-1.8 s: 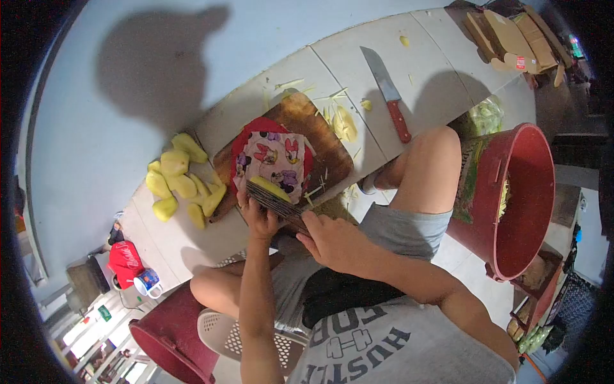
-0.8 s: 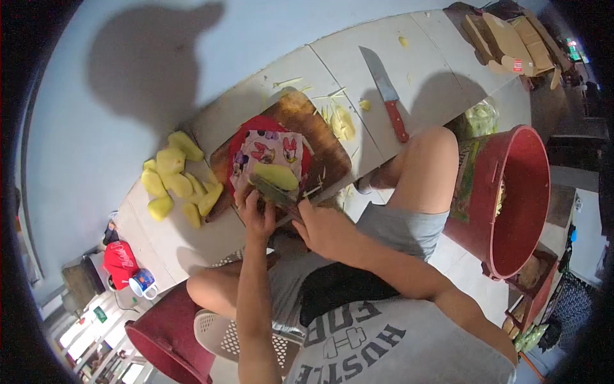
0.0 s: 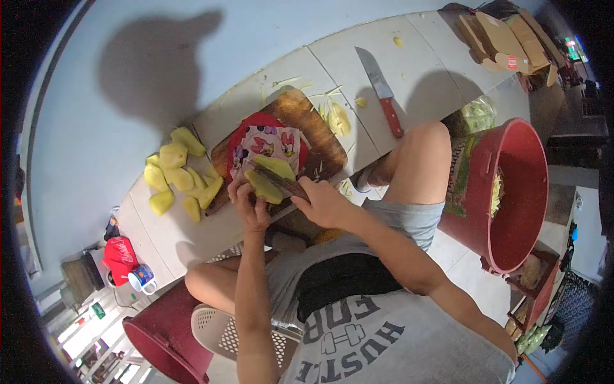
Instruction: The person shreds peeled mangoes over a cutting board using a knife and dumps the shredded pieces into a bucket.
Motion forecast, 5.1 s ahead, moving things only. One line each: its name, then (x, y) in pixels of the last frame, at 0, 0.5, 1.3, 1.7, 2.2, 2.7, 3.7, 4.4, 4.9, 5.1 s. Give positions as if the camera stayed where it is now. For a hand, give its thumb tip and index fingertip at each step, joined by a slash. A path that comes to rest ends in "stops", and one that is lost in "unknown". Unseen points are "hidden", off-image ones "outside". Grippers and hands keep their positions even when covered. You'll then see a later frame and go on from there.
wooden-handled multi-blade knife: (278, 181) (280, 191) (280, 188) (281, 190) (284, 192) (287, 192) (340, 140) (393, 119) (322, 145) (294, 173)
peeled mango piece: (267, 182) (268, 181) (261, 191) (264, 187) (274, 176) (278, 172) (271, 171) (340, 106) (349, 112) (349, 112)
left hand: (264, 195)/(252, 185) (264, 195)/(251, 186) (251, 206)/(248, 200) (259, 200)/(249, 190) (270, 195)/(263, 174) (269, 190)/(269, 158) (280, 176)/(271, 153) (354, 123)/(352, 99) (197, 148)/(181, 130) (184, 162)/(167, 140)
right hand: (294, 199)/(304, 188) (295, 213)/(305, 202) (297, 205)/(305, 193) (295, 209)/(302, 197) (302, 211)/(305, 195) (299, 209)/(303, 195) (347, 176)/(352, 167) (383, 150)/(388, 143) (335, 174)/(340, 160) (311, 202)/(310, 181)

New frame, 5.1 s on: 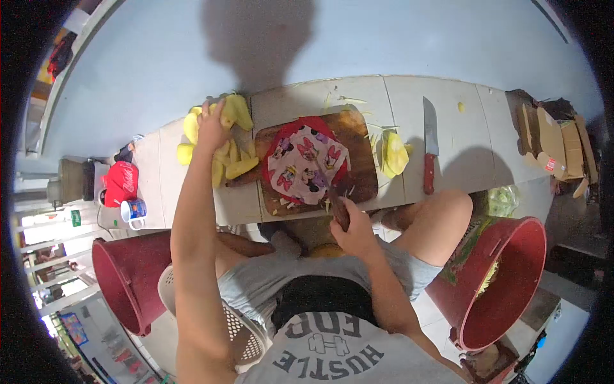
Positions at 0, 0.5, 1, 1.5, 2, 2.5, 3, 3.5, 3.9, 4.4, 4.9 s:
wooden-handled multi-blade knife: (329, 187) (315, 181) (321, 195) (317, 192) (313, 186) (312, 186) (314, 192) (314, 195) (312, 188) (308, 185) (315, 203)
peeled mango piece: (223, 115) (275, 154) (299, 179) (305, 182) stops
left hand: (228, 128)/(222, 100) (286, 171)/(269, 141) (305, 197)/(289, 173) (304, 192)/(297, 175) (304, 191)/(296, 172) (303, 189)/(298, 171) (303, 192)/(296, 171) (303, 195)/(295, 176) (304, 197)/(296, 179) (304, 193)/(297, 173) (301, 195)/(294, 173)
right hand: (333, 219)/(340, 200) (324, 213)/(332, 198) (328, 221)/(338, 217) (326, 232)/(341, 230) (324, 222)/(339, 219) (325, 221)/(340, 217) (324, 224)/(339, 220) (325, 226)/(340, 224) (323, 222)/(337, 218) (317, 220)/(330, 217) (323, 236)/(339, 231)

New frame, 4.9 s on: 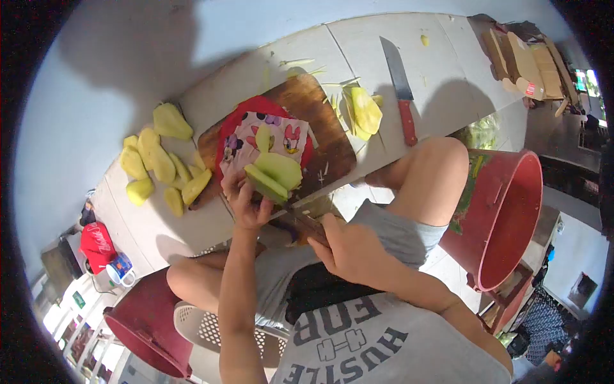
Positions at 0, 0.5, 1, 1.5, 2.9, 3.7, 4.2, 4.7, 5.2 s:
wooden-handled multi-blade knife: (290, 208) (281, 191) (275, 194) (285, 213) (264, 183) (272, 186) (333, 165) (348, 149) (342, 151)
peeled mango piece: (272, 178) (275, 177) (274, 174) (271, 172) (274, 166) (275, 163) (275, 166) (279, 164) (277, 175)
left hand: (271, 198)/(255, 174) (268, 193)/(253, 177) (263, 194)/(249, 179) (265, 194)/(250, 183) (266, 193)/(253, 181) (261, 203)/(243, 188) (245, 189)/(218, 176) (301, 177)/(286, 139) (296, 187)/(285, 161)
right hand: (313, 244)/(329, 232) (301, 219)/(315, 207) (295, 225)/(299, 201) (307, 248)/(312, 222) (290, 216)/(302, 207) (294, 214)/(297, 198) (348, 203)/(351, 184) (355, 188)/(359, 168) (347, 191)/(353, 171)

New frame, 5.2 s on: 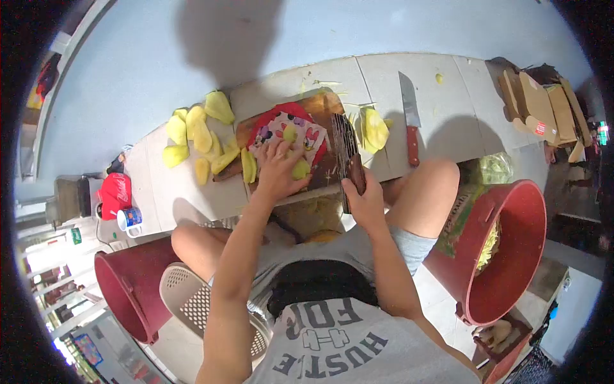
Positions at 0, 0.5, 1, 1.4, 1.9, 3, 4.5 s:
wooden-handled multi-blade knife: (346, 149) (345, 150) (350, 151) (349, 152) (317, 170) (284, 151) (288, 161)
peeled mango piece: (293, 161) (288, 137) (294, 148) (288, 148) (283, 155) (288, 145) (284, 150)
left hand: (306, 177)/(301, 152) (295, 130)/(277, 124) (310, 163)/(313, 151) (303, 173)/(311, 153) (298, 171)/(296, 147) (287, 176)/(296, 161) (281, 181)/(288, 167)
right hand: (345, 181)/(354, 170) (344, 181)/(355, 169) (344, 182)/(354, 168) (342, 183)/(354, 170) (318, 185)/(331, 171) (313, 179)/(321, 170) (313, 184)/(318, 176)

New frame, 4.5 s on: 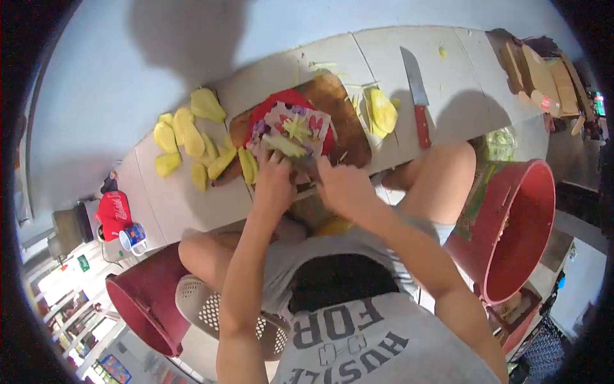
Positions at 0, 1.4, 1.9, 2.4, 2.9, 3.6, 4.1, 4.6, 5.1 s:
wooden-handled multi-blade knife: (293, 159) (286, 159) (284, 164) (289, 160) (285, 160) (283, 160) (285, 165) (282, 166) (283, 169)
left hand: (287, 180)/(293, 163) (286, 176)/(291, 167) (290, 178)/(292, 164) (282, 180)/(286, 168) (290, 181)/(290, 178) (291, 178)/(290, 174) (285, 185)/(286, 178) stops
right hand: (324, 182)/(328, 172) (311, 187)/(319, 173) (308, 192)/(319, 178) (311, 183)/(321, 173) (307, 186)/(320, 176) (307, 189)/(319, 179) (305, 191)/(314, 181) (304, 189)/(315, 183) (300, 192)/(313, 184)

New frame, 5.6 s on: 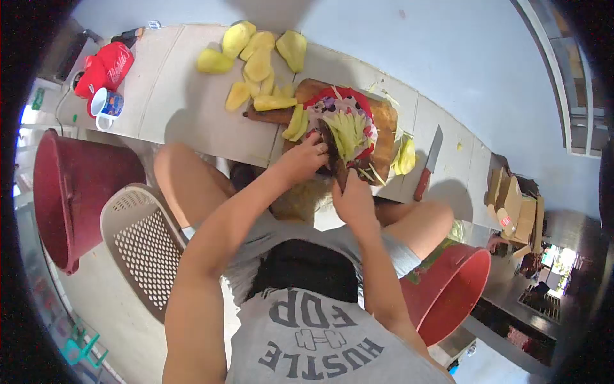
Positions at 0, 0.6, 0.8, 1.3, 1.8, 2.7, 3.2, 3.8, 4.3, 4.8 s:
wooden-handled multi-blade knife: (331, 149) (332, 155) (330, 154) (329, 158) (388, 160) (373, 137) (364, 132) (379, 124) (368, 153) (388, 140)
peeled mango piece: (346, 131) (347, 135) (345, 135) (346, 137) (344, 141) (344, 141) (341, 142) (348, 142) (358, 144) (350, 142)
left hand: (317, 163)/(324, 158) (314, 171)/(323, 164) (314, 164)/(323, 156) (313, 167)/(319, 160) (305, 134)/(302, 116) (324, 172)/(324, 149) (323, 159)/(324, 138) (327, 151)/(325, 133) (337, 162)/(368, 149) (325, 136)/(326, 111)
right hand: (337, 178)/(347, 177) (336, 184)/(348, 182) (336, 185)/(348, 184) (331, 189)/(342, 188) (379, 190)/(388, 184) (365, 180)/(379, 169) (362, 173)/(371, 164) (372, 152)/(385, 143) (371, 188)/(377, 174) (385, 184)/(398, 171)

